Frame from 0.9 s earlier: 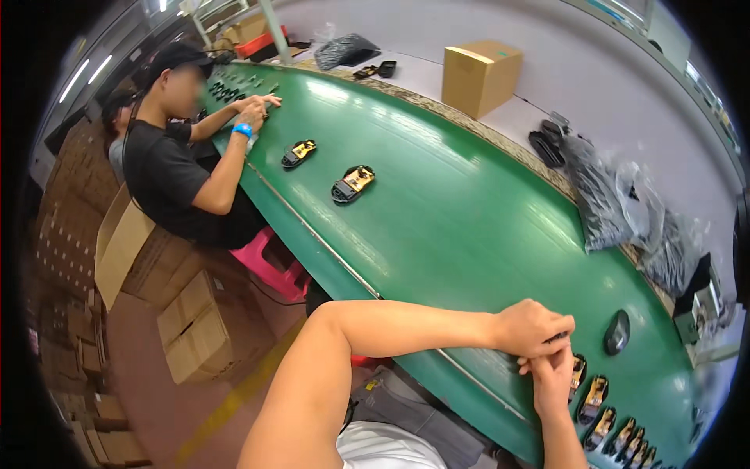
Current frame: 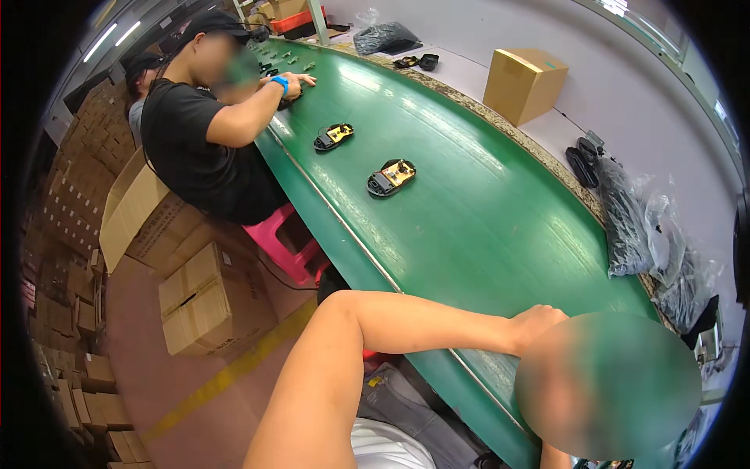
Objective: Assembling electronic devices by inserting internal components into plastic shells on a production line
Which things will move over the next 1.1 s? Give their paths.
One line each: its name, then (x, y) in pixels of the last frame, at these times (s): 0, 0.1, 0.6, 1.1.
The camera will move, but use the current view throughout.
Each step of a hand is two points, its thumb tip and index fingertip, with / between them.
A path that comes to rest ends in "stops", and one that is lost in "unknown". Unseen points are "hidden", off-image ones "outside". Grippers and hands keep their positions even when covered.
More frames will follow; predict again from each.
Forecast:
left hand: (575, 345)/(569, 335) (574, 345)/(567, 335) (574, 347)/(567, 339) (565, 356)/(572, 346)

